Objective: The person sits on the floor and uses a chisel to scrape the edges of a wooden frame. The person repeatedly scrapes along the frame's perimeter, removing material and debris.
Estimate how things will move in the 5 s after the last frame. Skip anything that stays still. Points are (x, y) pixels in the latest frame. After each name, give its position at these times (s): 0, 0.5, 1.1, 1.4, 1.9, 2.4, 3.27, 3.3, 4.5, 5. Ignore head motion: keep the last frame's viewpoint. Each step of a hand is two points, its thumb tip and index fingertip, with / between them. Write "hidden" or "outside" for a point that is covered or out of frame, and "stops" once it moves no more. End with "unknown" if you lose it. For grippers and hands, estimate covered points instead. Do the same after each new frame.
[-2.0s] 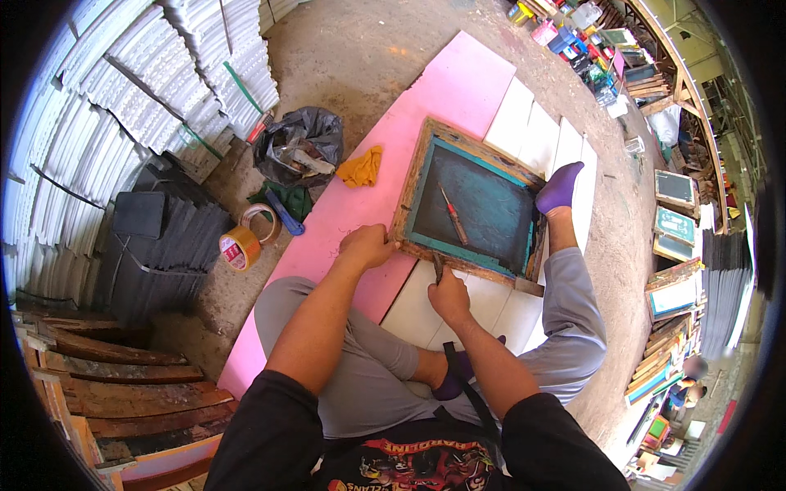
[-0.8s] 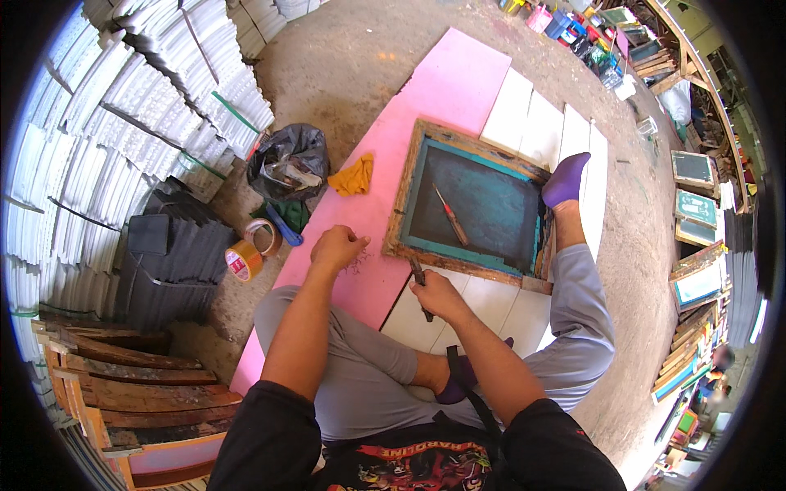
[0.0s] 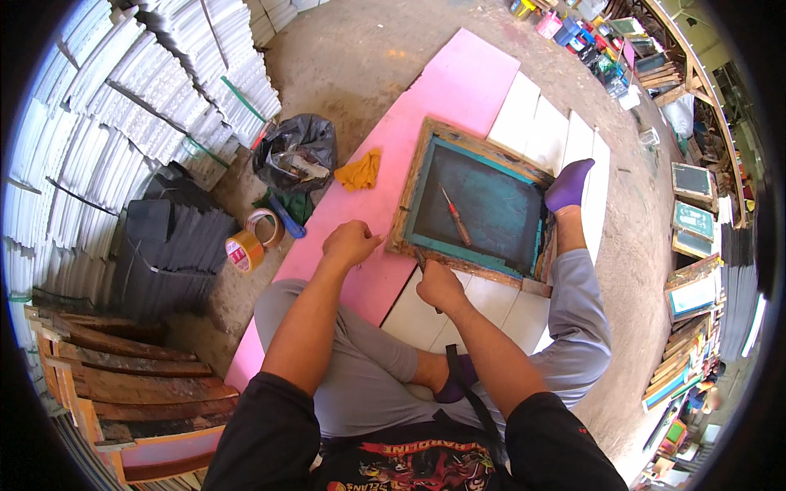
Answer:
dark metal pliers: (425, 270) (421, 270) (365, 275) (369, 274) (428, 274) (427, 267) (420, 270) (420, 270) (439, 271) (434, 268)
left hand: (381, 239)/(366, 242) (384, 240)/(369, 244) (363, 246)/(354, 254) (352, 238)/(340, 248) (367, 235)/(351, 246) (376, 241)/(359, 249) (388, 251)/(381, 244) (387, 251)/(381, 244) (364, 266)/(353, 252) (372, 267)/(362, 256)
right hand: (428, 282)/(428, 276) (423, 283)/(425, 276) (358, 288)/(366, 280) (357, 280)/(362, 281) (419, 282)/(432, 284) (423, 277)/(433, 276) (422, 283)/(425, 275) (421, 283)/(425, 275) (431, 274)/(442, 276) (433, 272)/(436, 272)

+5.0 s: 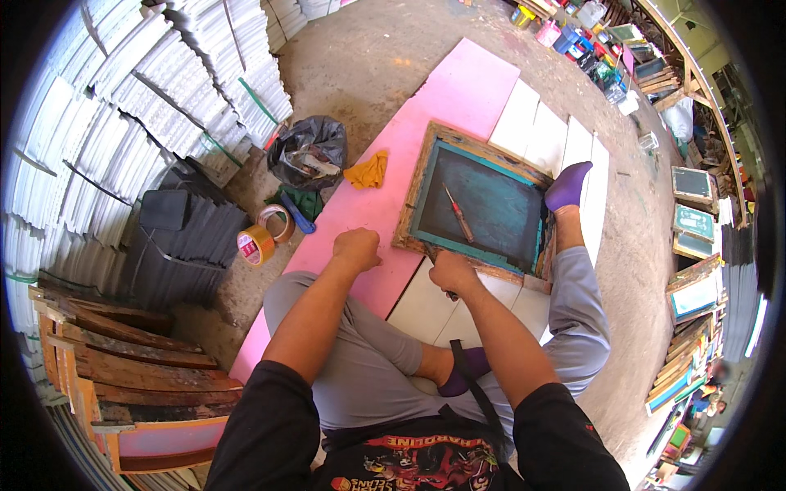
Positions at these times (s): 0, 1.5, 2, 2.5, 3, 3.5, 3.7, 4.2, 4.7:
dark metal pliers: (437, 265) (431, 265) (428, 263) (405, 282) (388, 270) (447, 275) (464, 270) stops
left hand: (377, 264)/(368, 253) (379, 267)/(368, 257) (379, 268)/(368, 259) (384, 257)/(376, 258) (379, 235)/(375, 245) (391, 247)/(379, 249) (395, 247)/(383, 248) stops
right hand: (436, 269)/(440, 270) (430, 271)/(433, 268) (426, 272)/(433, 266) (401, 290)/(407, 288) (382, 266)/(375, 279) (438, 276)/(440, 278) (451, 269)/(461, 273) stops

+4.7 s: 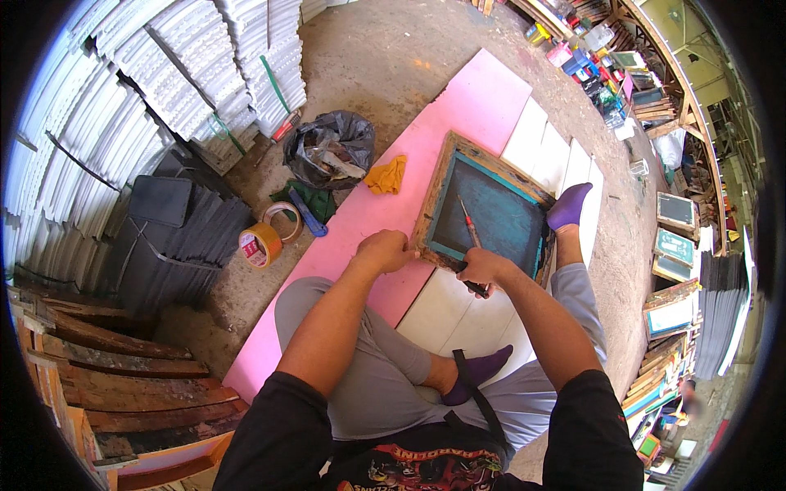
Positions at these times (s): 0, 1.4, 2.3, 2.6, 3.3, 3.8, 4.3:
dark metal pliers: (472, 277) (402, 277) (434, 275) (435, 274) (433, 275) (425, 279) (392, 277)
left hand: (415, 256)/(400, 254) (399, 250)/(388, 259) (383, 246)/(363, 250) (387, 245)/(366, 251) (405, 246)/(384, 248) (398, 252)/(385, 256) (380, 247)/(375, 255)
right hand: (463, 278)/(470, 282) (395, 291)/(399, 292) (428, 281)/(437, 280) (428, 278)/(437, 280) (427, 281)/(438, 285) (417, 284)/(422, 288) (385, 284)/(389, 292)

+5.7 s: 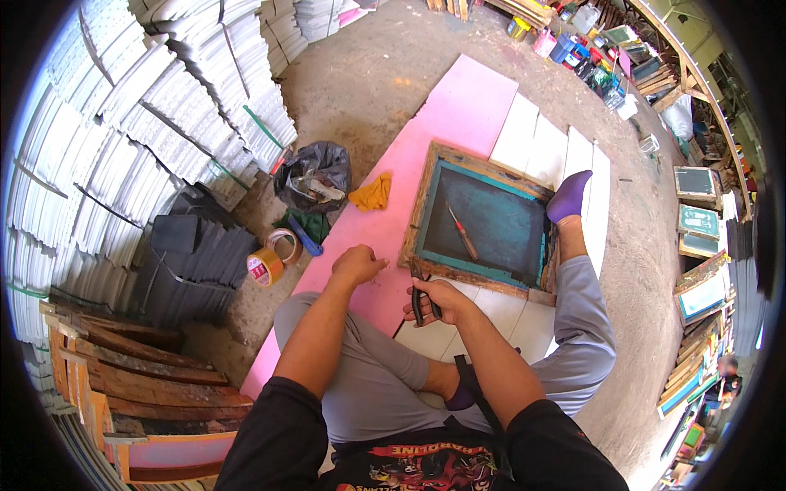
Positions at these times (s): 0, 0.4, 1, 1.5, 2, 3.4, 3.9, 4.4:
dark metal pliers: (421, 295) (426, 291) (419, 278) (401, 284) (381, 287) (432, 281) (427, 281) (414, 287)
right hand: (415, 279)/(410, 294) (417, 281)/(419, 293) (413, 289)/(419, 297) (400, 294)/(408, 295) (375, 300)/(389, 305) (425, 286)/(431, 299) (421, 287)/(429, 302) (407, 292)/(415, 298)

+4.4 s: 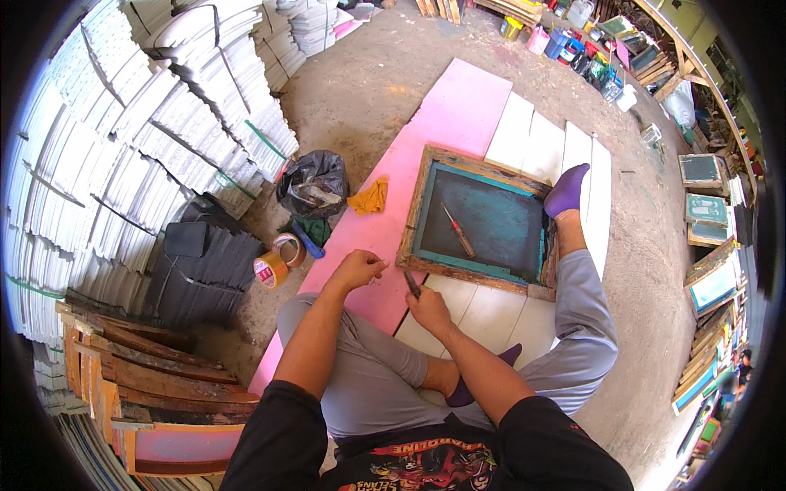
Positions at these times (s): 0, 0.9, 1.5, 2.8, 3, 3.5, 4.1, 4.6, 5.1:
dark metal pliers: (414, 287) (422, 280) (424, 279) (395, 294) (423, 301) (478, 310) (481, 319) (488, 321) (488, 321)
left hand: (384, 266)/(378, 270) (387, 272)/(384, 254) (393, 275)/(397, 255) (359, 265)/(350, 263) (364, 266)/(352, 261) (415, 294)/(415, 256) (450, 308)/(456, 274) (460, 308)/(476, 278) (460, 308)/(479, 278)
right hand: (407, 293)/(416, 299) (413, 282)/(426, 294) (421, 283)/(429, 292) (389, 304)/(399, 304) (415, 306)/(425, 306) (470, 316)/(485, 313) (472, 313)/(489, 292) (483, 305)/(505, 282) (479, 305)/(497, 280)

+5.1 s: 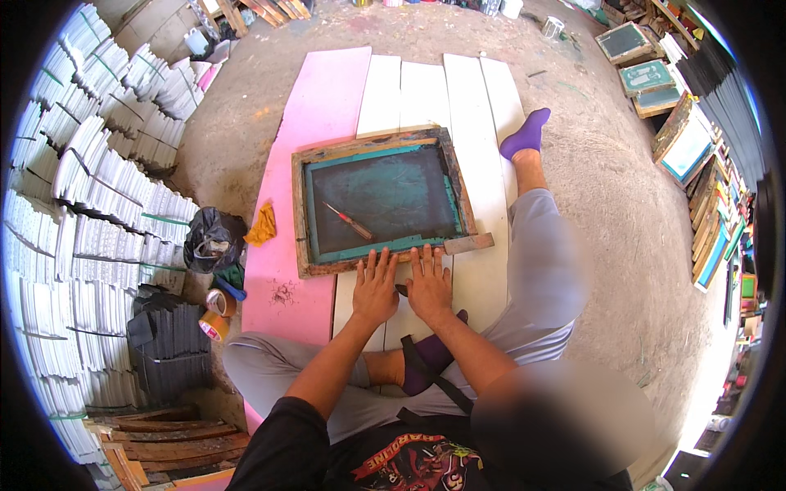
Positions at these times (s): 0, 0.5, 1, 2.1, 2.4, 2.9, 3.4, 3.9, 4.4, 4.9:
dark metal pliers: (414, 296) (414, 296) (414, 296) (418, 300) (423, 292) (422, 280) (425, 269) (425, 268) (420, 270) (419, 272)
left hand: (392, 292)/(394, 255) (398, 288)/(404, 250) (399, 287)/(396, 249) (407, 255)/(405, 251) (405, 253)/(401, 250) (393, 266)/(393, 248) stops
right hand: (411, 281)/(416, 249) (417, 282)/(414, 252) (415, 256)/(411, 249) (414, 311)/(428, 294) (415, 303)/(427, 295) (418, 282)/(421, 284) (424, 277)/(428, 265) (437, 278)/(433, 267) (431, 282)/(432, 272) (426, 283)/(429, 275)

